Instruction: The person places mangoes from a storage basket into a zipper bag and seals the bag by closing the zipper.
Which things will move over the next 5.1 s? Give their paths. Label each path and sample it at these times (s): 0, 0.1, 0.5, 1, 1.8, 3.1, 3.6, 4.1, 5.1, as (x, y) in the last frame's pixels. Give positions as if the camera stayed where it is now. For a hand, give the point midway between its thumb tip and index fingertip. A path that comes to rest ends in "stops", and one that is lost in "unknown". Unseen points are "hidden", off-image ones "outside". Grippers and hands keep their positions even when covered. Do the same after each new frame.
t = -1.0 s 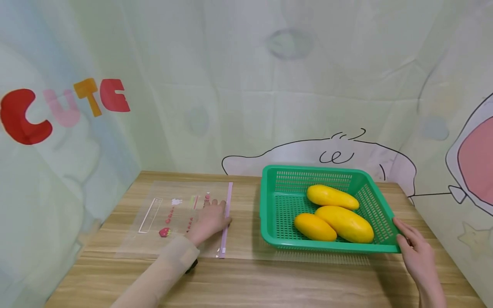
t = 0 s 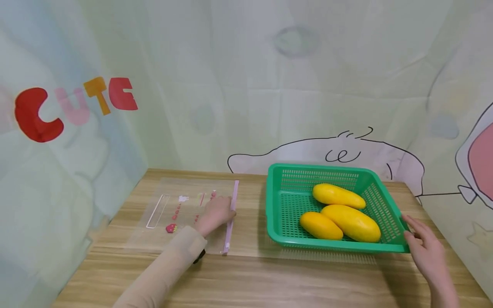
clear zipper bag with pink seal: (188, 215) (188, 215) (187, 214) (187, 214) (187, 213) (195, 213) (195, 214) (197, 215) (206, 216)
left hand: (223, 210) (223, 211) (222, 211) (221, 209) (218, 205) (221, 203) (218, 204) (218, 203) (222, 197)
right hand: (393, 219) (392, 218) (389, 216) (376, 211) (359, 207) (299, 215) (277, 212) (264, 208) (244, 200)

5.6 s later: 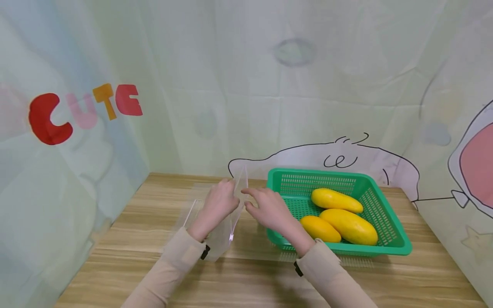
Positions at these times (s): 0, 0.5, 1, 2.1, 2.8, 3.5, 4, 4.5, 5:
clear zipper bag with pink seal: (213, 217) (214, 216) (217, 214) (225, 211) (227, 212) stops
left hand: (224, 196) (222, 195) (222, 191) (214, 176) (215, 178) (224, 181) (226, 183) stops
right hand: (235, 196) (236, 197) (240, 198) (256, 201) (258, 200) (257, 198) (265, 200) (276, 203) (284, 211)

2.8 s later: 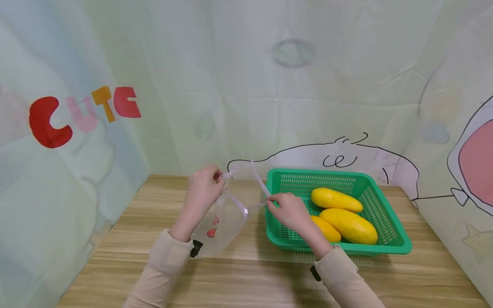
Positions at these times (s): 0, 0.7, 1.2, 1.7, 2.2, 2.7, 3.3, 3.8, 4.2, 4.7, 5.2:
left hand: (214, 179) (223, 182) (225, 183) (224, 185) (225, 187) stops
right hand: (257, 201) (256, 198) (264, 201) (276, 204) (284, 211) (287, 214) (291, 219) (295, 226) (298, 229) (297, 227) (295, 225)

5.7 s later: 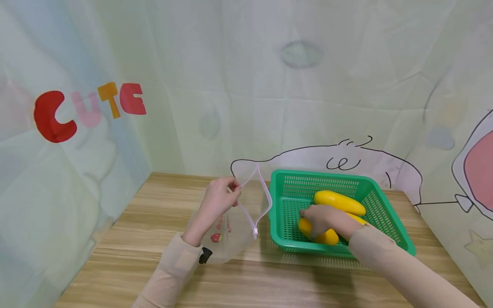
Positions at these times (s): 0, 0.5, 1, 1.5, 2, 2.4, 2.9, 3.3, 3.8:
small orange-yellow mango: (318, 231) (314, 229) (308, 226) (305, 219) (300, 214) (291, 209) (276, 203) (272, 199) (262, 202)
right hand: (295, 225) (294, 224) (288, 219) (285, 212) (281, 207) (273, 202) (260, 196) (256, 192) (247, 194)

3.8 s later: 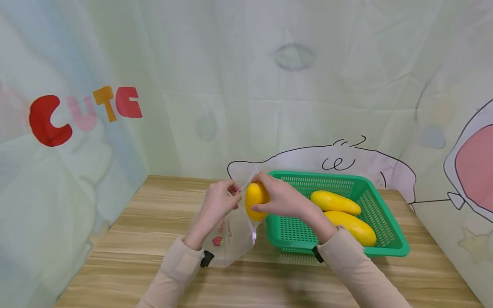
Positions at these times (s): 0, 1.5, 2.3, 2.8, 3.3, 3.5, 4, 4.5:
small orange-yellow mango: (257, 202) (246, 221) (234, 224) (233, 224) (232, 224) (231, 224) stops
left hand: (230, 194) (234, 195) (231, 194) (230, 193) (229, 190) (229, 189) (228, 186) (227, 183)
right hand: (243, 195) (239, 206) (251, 203) (262, 206) (277, 206) (286, 207) (299, 209) (310, 212)

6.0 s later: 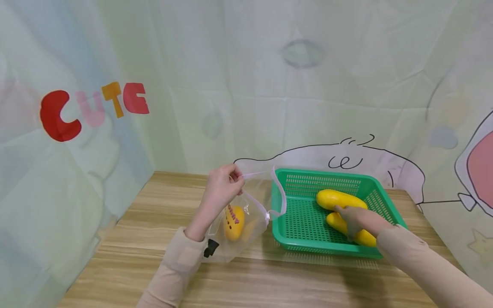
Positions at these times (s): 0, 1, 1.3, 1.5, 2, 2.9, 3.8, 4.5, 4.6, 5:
large yellow mango: (354, 229) (353, 230) (346, 226) (341, 223) (323, 213) (301, 197) (288, 191) (276, 187) (273, 188) (268, 194)
right hand: (331, 222) (332, 222) (322, 217) (318, 214) (303, 204) (284, 189) (272, 183) (264, 177) (263, 178) (260, 180)

